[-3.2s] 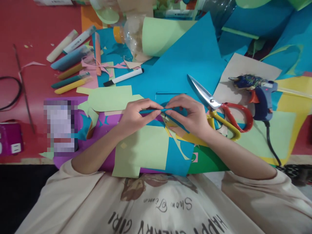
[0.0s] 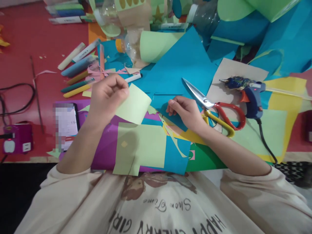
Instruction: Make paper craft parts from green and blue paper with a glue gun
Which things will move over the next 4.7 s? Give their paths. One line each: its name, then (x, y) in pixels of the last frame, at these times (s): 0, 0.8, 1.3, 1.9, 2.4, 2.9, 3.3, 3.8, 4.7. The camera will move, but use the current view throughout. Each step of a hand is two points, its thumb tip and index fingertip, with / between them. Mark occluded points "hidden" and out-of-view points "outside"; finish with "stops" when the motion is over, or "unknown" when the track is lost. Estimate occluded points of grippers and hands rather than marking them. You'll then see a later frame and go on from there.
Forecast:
rounded light green paper piece: (133, 105) (159, 118) (155, 116) (157, 118) (156, 119) (157, 118) (157, 120) stops
dark blue hot glue gun: (250, 90) (250, 90) (250, 90) (249, 91) (276, 82) (217, 109) (188, 119) (184, 112) (182, 112)
left hand: (133, 90)/(125, 98) (157, 102)/(157, 95) (155, 106)/(159, 112) (158, 111)/(160, 116) (158, 111)/(162, 116) (159, 112)/(161, 114) stops
right hand: (167, 99)/(170, 113) (163, 109)/(165, 102) (174, 100)/(172, 106) (242, 109)/(256, 103) (254, 98)/(271, 96) (198, 123)/(198, 117) (180, 128)/(177, 130) (173, 120)/(175, 129) (172, 120)/(175, 129)

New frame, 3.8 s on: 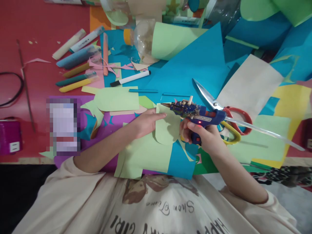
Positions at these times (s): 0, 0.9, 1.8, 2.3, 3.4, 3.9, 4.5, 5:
dark blue hot glue gun: (197, 116) (195, 115) (199, 116) (202, 116) (211, 116) (218, 117) (228, 115) (262, 100)
right hand: (184, 123)/(184, 132) (182, 123)/(184, 132) (186, 123)/(187, 132) (188, 123)/(192, 134) (195, 123)/(198, 131) (201, 123)/(204, 133) (215, 120)/(208, 125) (263, 107)/(273, 121)

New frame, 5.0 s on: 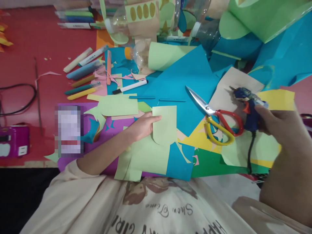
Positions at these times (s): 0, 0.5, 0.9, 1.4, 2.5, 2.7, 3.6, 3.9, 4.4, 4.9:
thin blue paper strip: (172, 100) (172, 100) (175, 89) (166, 104) (163, 108) (166, 110) (164, 115) (163, 111) stops
rounded light green paper piece: (165, 125) (164, 125) (164, 125) (164, 126) (164, 127) (165, 127) (162, 130) stops
left hand: (164, 117)/(166, 117) (163, 117)/(162, 119) (164, 118)/(166, 117) (164, 117)/(167, 118) (166, 117)/(168, 116) (165, 117)/(168, 116) (164, 115)/(164, 115) (159, 112)/(160, 108) (158, 112)/(157, 113) (158, 113)/(157, 114)
right hand: (252, 110)/(262, 122) (183, 102)/(179, 101) (184, 96)/(182, 98) (180, 106)/(178, 106) (176, 109)/(175, 107) (172, 112)/(172, 108) (172, 116)/(172, 113) (177, 110)/(176, 110) (171, 112)/(168, 113) (169, 112)/(167, 116)

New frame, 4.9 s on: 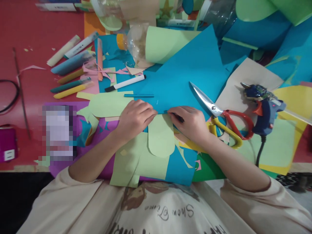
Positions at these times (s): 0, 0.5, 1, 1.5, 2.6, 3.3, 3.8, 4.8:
thin blue paper strip: (139, 96) (139, 96) (139, 96) (139, 96) (139, 96) (131, 96) (125, 87) hidden
thin blue paper strip: (162, 112) (162, 113) (161, 112) (161, 113) (181, 86) stops
rounded light green paper piece: (161, 135) (161, 136) (161, 135) (161, 135) (178, 108) (178, 105) stops
rounded light green paper piece: (112, 104) (112, 104) (112, 104) (112, 104) hidden (116, 126) (119, 133) (160, 126)
left hand: (157, 113)/(155, 115) (156, 114)/(155, 115) (151, 114)/(151, 116) (149, 113)/(148, 117) (133, 99)/(134, 94) (126, 100)/(123, 101) (128, 121)/(120, 119) (169, 143)/(174, 131)
right hand: (170, 113)/(167, 116) (170, 113)/(167, 117) (174, 113)/(170, 116) (175, 113)/(171, 114) (196, 98)/(197, 88) (181, 110)/(176, 110) (177, 115)/(172, 117) (176, 119)/(181, 125)

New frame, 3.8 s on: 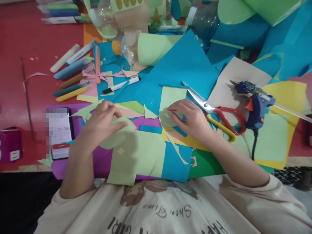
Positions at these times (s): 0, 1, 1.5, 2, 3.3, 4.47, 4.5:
rounded light green paper piece: (117, 132) (155, 125) (156, 124) (161, 131) stops
dark blue hot glue gun: (256, 99) (256, 99) (256, 99) (302, 91) (177, 115) (181, 117) (181, 117)
left hand: (125, 121)/(117, 119) (164, 141)/(169, 129) (164, 141)/(169, 128) (162, 142)/(167, 130) (166, 151)/(174, 132) stops
right hand: (169, 112)/(166, 115) (169, 117)/(175, 122) (248, 118)/(261, 123) (301, 105)/(289, 114) (169, 123)/(181, 134) (174, 124)/(187, 137) (174, 124)/(188, 137)

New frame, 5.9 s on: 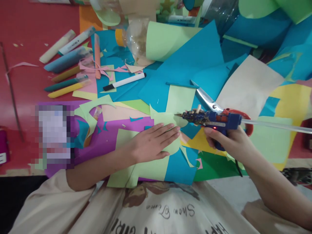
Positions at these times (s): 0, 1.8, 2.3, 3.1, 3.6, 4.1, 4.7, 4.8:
thin blue paper strip: hidden (128, 89) (168, 109) (164, 114) stops
dark blue hot glue gun: (214, 121) hidden (277, 113) stops
left hand: (170, 152)/(180, 134) (121, 94)/(122, 93) (163, 113)/(159, 113) (153, 114)/(151, 115) (151, 115)/(148, 119) stops

